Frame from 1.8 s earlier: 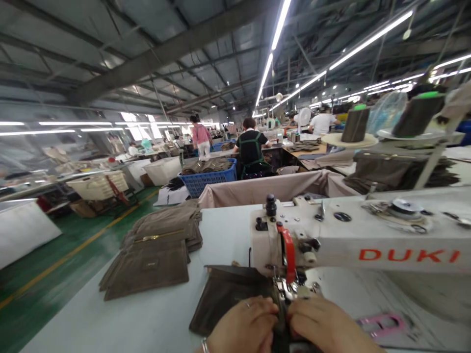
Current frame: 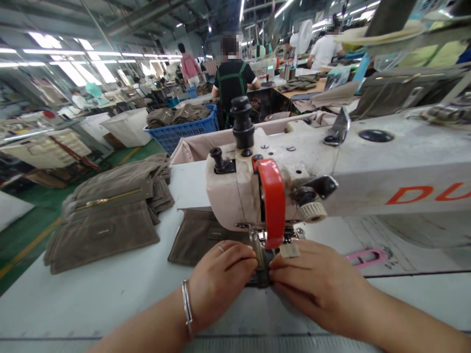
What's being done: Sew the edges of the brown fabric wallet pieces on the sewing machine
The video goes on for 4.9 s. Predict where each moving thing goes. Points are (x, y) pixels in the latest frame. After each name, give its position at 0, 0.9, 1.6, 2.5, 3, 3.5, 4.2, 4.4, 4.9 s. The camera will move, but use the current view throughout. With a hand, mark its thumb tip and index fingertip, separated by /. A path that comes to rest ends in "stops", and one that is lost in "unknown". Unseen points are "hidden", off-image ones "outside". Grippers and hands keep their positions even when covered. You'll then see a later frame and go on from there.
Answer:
brown fabric wallet piece: (217, 245) (214, 242) stops
pink thread snips: (361, 259) hidden (300, 253) hidden hidden hidden hidden hidden hidden
left hand: (256, 270)/(263, 266) (245, 258)/(257, 252) (246, 245)/(256, 247) (247, 246)/(258, 246) (247, 246)/(257, 246) (248, 246)/(258, 245) (248, 247)/(259, 246) (248, 248)/(257, 249) (252, 264)/(252, 271)

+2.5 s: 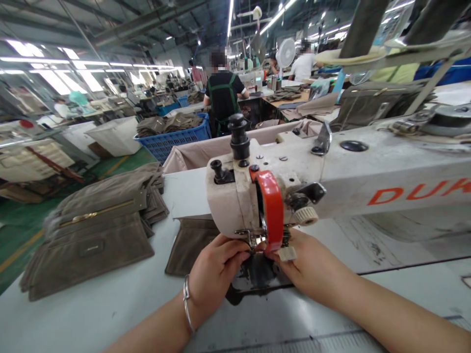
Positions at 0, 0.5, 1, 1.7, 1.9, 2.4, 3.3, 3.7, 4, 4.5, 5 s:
brown fabric wallet piece: (206, 249) (207, 249) (206, 249) (207, 249) (207, 250) (209, 250) (216, 251) (215, 250) (214, 249) (212, 242) (212, 240)
left hand: (246, 252)/(257, 251) (246, 252)/(255, 251) (247, 252)/(256, 250) (246, 253)/(257, 251) (247, 254)/(256, 255) (251, 270)/(252, 277) (258, 279)/(264, 275) (260, 275)/(264, 269) (260, 275)/(267, 272) (259, 261)/(263, 264) (256, 262)/(260, 265)
right hand: (274, 250)/(266, 256) (275, 250)/(265, 254) (275, 253)/(265, 257) (274, 252)/(263, 254) (272, 252)/(258, 252) (299, 241)/(286, 242) (271, 279)/(262, 284) (274, 285)/(262, 283) (275, 286)/(259, 281) (276, 278)/(260, 271) (279, 273)/(260, 267)

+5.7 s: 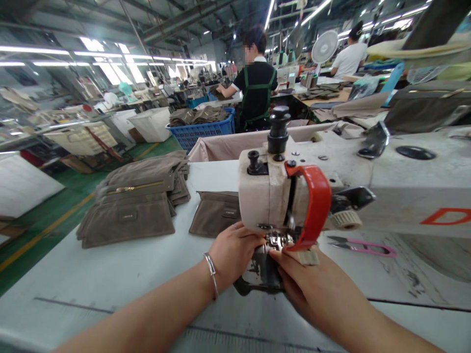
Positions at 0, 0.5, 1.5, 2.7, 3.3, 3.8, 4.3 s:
brown fabric wallet piece: (227, 216) (228, 217) (236, 292) (235, 294) (238, 308) (239, 299) (240, 293)
left hand: (259, 240)/(269, 244) (254, 239)/(266, 241) (245, 272)/(273, 252) (217, 265)/(228, 275) outside (202, 327)/(236, 306) outside
right hand: (283, 269)/(268, 255) (284, 266)/(269, 256) (280, 280)/(264, 262) (277, 284)/(267, 281) outside outside outside

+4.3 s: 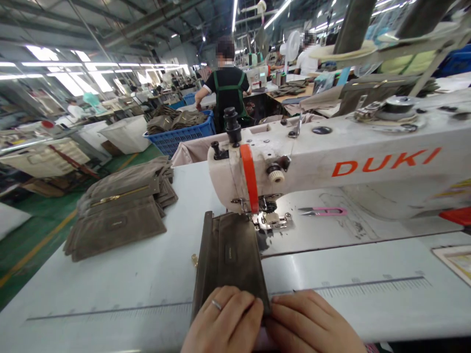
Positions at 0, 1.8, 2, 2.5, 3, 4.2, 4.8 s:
brown fabric wallet piece: (230, 267) (227, 239) (227, 231) (224, 210) (221, 202) (220, 262) (219, 230)
left hand: (253, 318)/(265, 311) (252, 274)/(258, 275) (251, 265)/(258, 260) (248, 236)/(256, 232) (245, 225)/(252, 225) (262, 296)/(262, 270) (252, 254)/(258, 240)
right hand: (283, 330)/(270, 329) (271, 280)/(260, 277) (270, 268)/(257, 264) (269, 247)/(253, 237) (265, 241)/(254, 235) (277, 260)/(256, 258) (275, 248)/(254, 234)

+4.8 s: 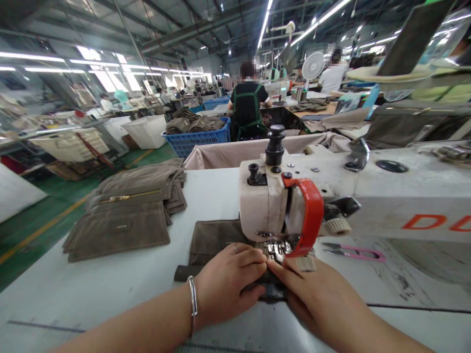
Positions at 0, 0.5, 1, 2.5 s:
brown fabric wallet piece: (228, 250) (227, 232) (222, 243) (224, 232)
left hand: (265, 290)/(272, 272) (256, 268)/(264, 263) (267, 270)/(272, 271) (264, 257)/(267, 258)
right hand: (292, 286)/(267, 263) (294, 262)/(299, 272) (283, 276)/(272, 277) (283, 261)/(273, 261)

